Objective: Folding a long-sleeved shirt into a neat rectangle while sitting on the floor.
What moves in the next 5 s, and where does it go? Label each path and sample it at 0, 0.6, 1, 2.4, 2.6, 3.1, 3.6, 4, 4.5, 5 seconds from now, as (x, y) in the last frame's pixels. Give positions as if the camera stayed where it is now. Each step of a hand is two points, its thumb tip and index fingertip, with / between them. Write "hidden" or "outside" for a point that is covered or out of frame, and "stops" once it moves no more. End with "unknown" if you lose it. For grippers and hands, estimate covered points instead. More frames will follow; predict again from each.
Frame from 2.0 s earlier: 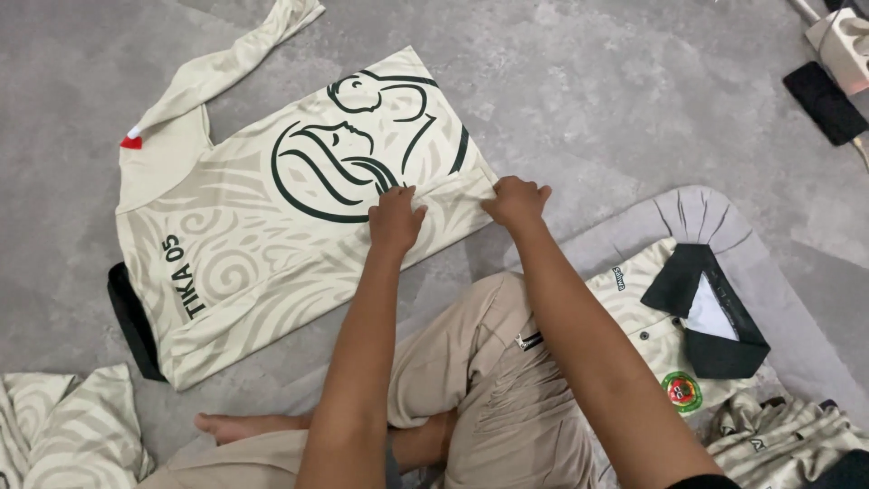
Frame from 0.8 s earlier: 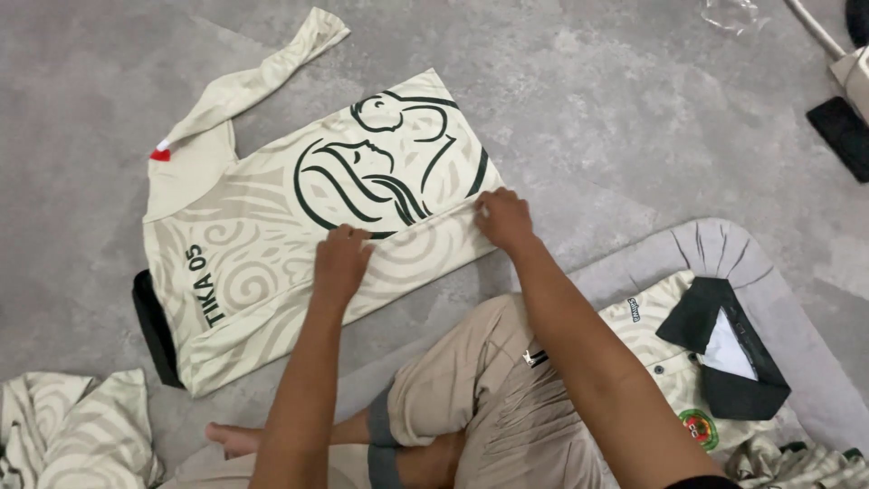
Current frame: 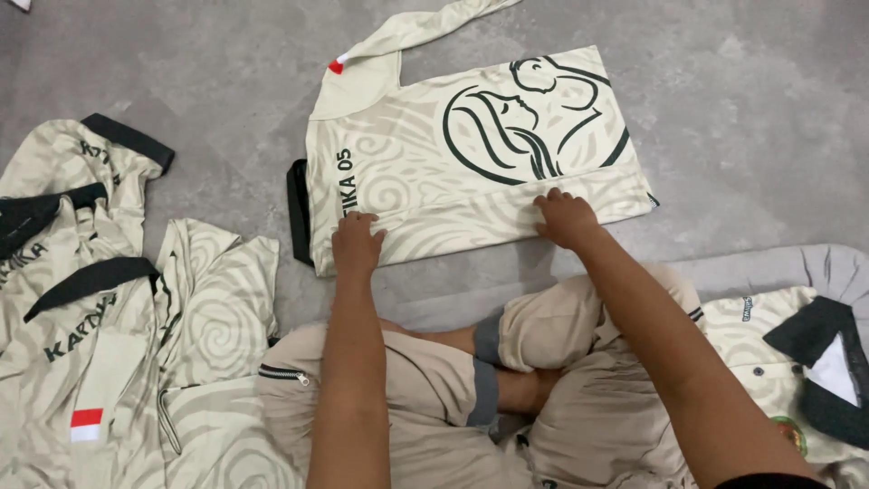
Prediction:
cream patterned long-sleeved shirt: (468, 163) (460, 168) (465, 157) (455, 181) (456, 182) (462, 177) (462, 177) (462, 166) (451, 142) (447, 137)
left hand: (383, 232)/(376, 222) (384, 231)/(364, 212) (359, 237)/(342, 221) (501, 221)/(506, 211) (503, 218)/(498, 213) (449, 200)/(441, 191) (394, 144)/(375, 128) (385, 121)/(356, 98) (395, 148)/(371, 113) (359, 124)/(347, 116)
right hand: (541, 226)/(540, 203) (549, 227)/(544, 197) (543, 222)/(539, 206) (633, 198)/(639, 195) (629, 199)/(632, 197) (581, 173)/(586, 156) (437, 116)/(431, 99) (428, 59)/(415, 30) (402, 115)/(410, 95) (391, 139)/(404, 123)

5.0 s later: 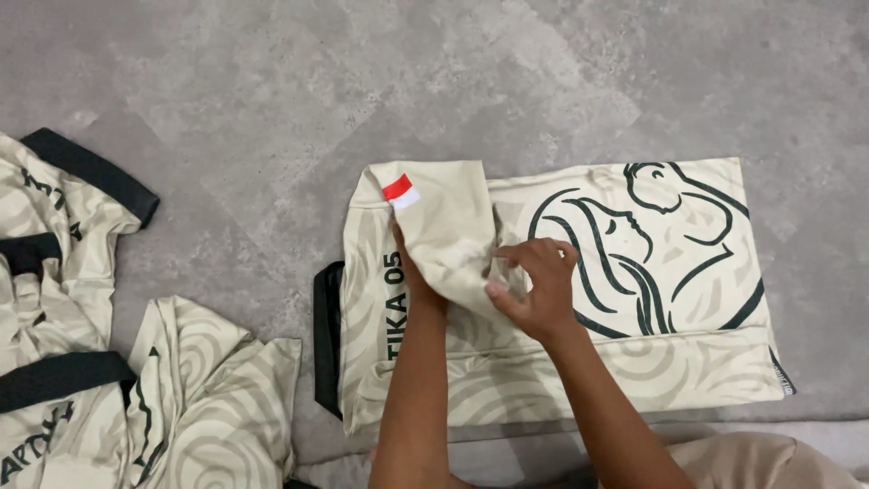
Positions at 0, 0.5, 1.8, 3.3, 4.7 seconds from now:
cream patterned long-sleeved shirt: (550, 288) (546, 291) (546, 294) (565, 341) (596, 394)
left hand: (422, 228)/(405, 203) (457, 224)/(433, 194) (436, 279)/(423, 282) (507, 411)/(455, 374) (497, 389)/(499, 367)
right hand: (476, 287)/(492, 255) (488, 331)/(496, 313) (494, 375)/(485, 345) (519, 403)/(520, 368) (560, 425)/(549, 411)

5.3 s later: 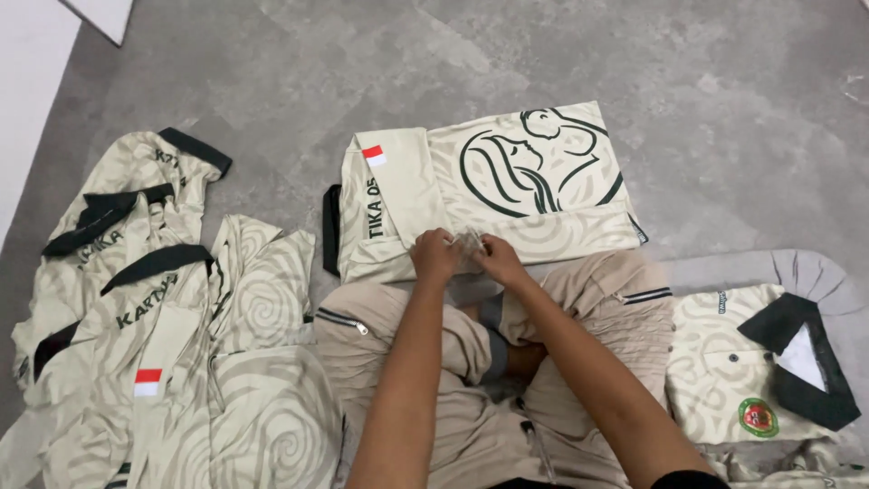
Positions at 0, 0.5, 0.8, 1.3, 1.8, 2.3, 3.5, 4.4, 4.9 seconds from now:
cream patterned long-sleeved shirt: (478, 194) (475, 218) (474, 223) (466, 203) (470, 195) (475, 205) (471, 207) (479, 214) (460, 176)
left hand: (459, 243)/(452, 242) (456, 191)/(453, 196) (427, 175)/(417, 181) (420, 149)/(409, 160) (422, 136)/(412, 118) (394, 160)/(390, 159) (446, 221)/(423, 238) (358, 178)/(352, 185) (344, 146)/(330, 134)
right hand: (475, 253)/(476, 249) (493, 175)/(491, 180) (568, 139)/(568, 146) (585, 130)/(581, 136) (560, 136)/(571, 112) (459, 180)/(457, 166) (442, 316)/(445, 300) (440, 163)/(447, 164) (418, 129)/(424, 114)

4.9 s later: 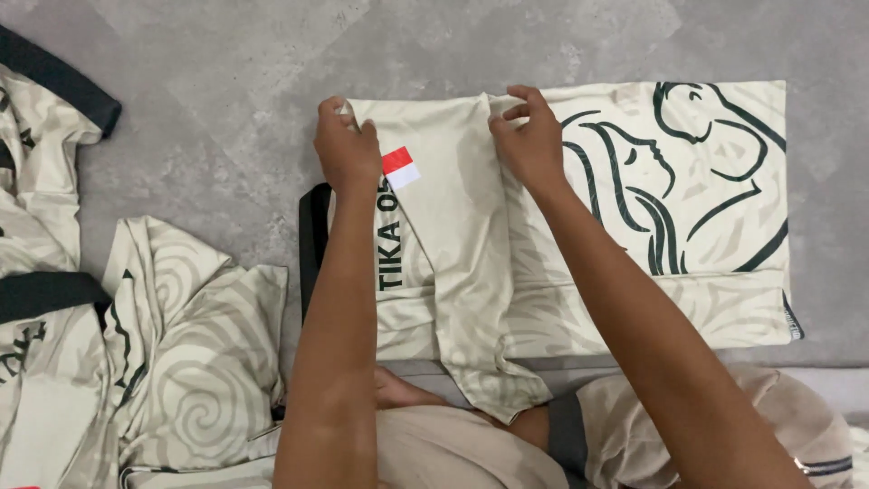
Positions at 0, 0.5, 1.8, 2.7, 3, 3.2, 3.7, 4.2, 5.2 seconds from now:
cream patterned long-sleeved shirt: (550, 224) (564, 276) (590, 320) (607, 331) (614, 321) (610, 311) (605, 340) (568, 313) (557, 295)
left hand: (366, 129)/(343, 103) (463, 338)/(431, 321) (556, 467)/(530, 405) (563, 437)/(540, 391) (540, 405)/(532, 397) (544, 413)/(537, 398) (562, 340)/(554, 336) (515, 218)/(493, 216) (501, 195)/(489, 167)
right hand: (497, 125)/(510, 91) (505, 429)/(515, 400) (571, 381)/(556, 343) (581, 402)/(569, 390) (571, 417)/(568, 378) (564, 411)/(562, 367) (633, 337)/(616, 341) (808, 186)/(796, 197) (768, 184)/(749, 158)

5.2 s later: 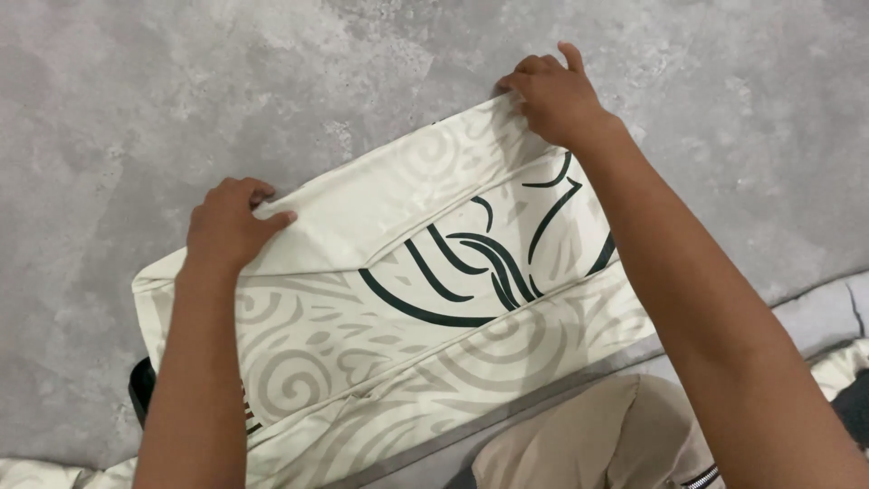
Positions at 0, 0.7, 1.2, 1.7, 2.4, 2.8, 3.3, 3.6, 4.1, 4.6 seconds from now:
cream patterned long-sleeved shirt: (387, 288) (412, 290) (415, 333) (418, 323) (394, 327) (399, 322) (395, 329) (395, 333) (388, 354) (391, 334)
left hand: (289, 220)/(269, 199) (251, 269)/(244, 252) (301, 353)/(271, 330) (309, 356)/(255, 324) (420, 307)/(418, 286) (455, 308)/(442, 301) (498, 317)/(483, 309) (495, 321)/(484, 313) (520, 312)/(490, 274) (525, 293)/(489, 257)
right hand: (531, 107)/(506, 89) (546, 115)/(543, 110) (551, 269)/(549, 223) (446, 273)/(446, 227) (598, 225)/(594, 212) (619, 222)/(635, 207) (599, 285)/(622, 263) (609, 271)/(611, 262) (558, 267)/(563, 223) (600, 280)/(621, 251)

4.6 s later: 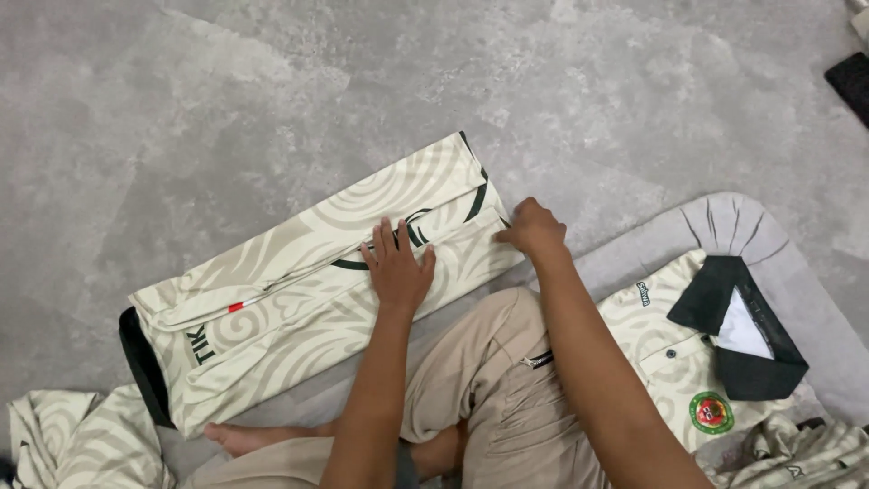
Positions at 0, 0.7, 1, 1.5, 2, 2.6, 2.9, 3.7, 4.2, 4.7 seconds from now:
cream patterned long-sleeved shirt: (323, 285) (330, 281) (332, 279) (330, 283) (305, 291) (297, 297) (299, 300) (293, 305) (292, 297) (304, 290)
left hand: (431, 248)/(402, 222) (501, 175)/(469, 169) (494, 174)/(475, 171) (480, 174)/(469, 169) (415, 189)/(408, 185) (421, 311)/(414, 297) (423, 315)/(417, 318) (467, 302)/(452, 307) (464, 287)/(453, 294) (458, 289)/(450, 298)
right hand: (499, 238)/(519, 216) (507, 238)/(520, 222) (508, 239)/(518, 226) (510, 244)/(517, 232) (433, 272)/(434, 259) (388, 232)/(380, 201) (377, 219)/(377, 189) (411, 211)/(405, 179) (397, 206)/(400, 188) (396, 184)/(398, 179)

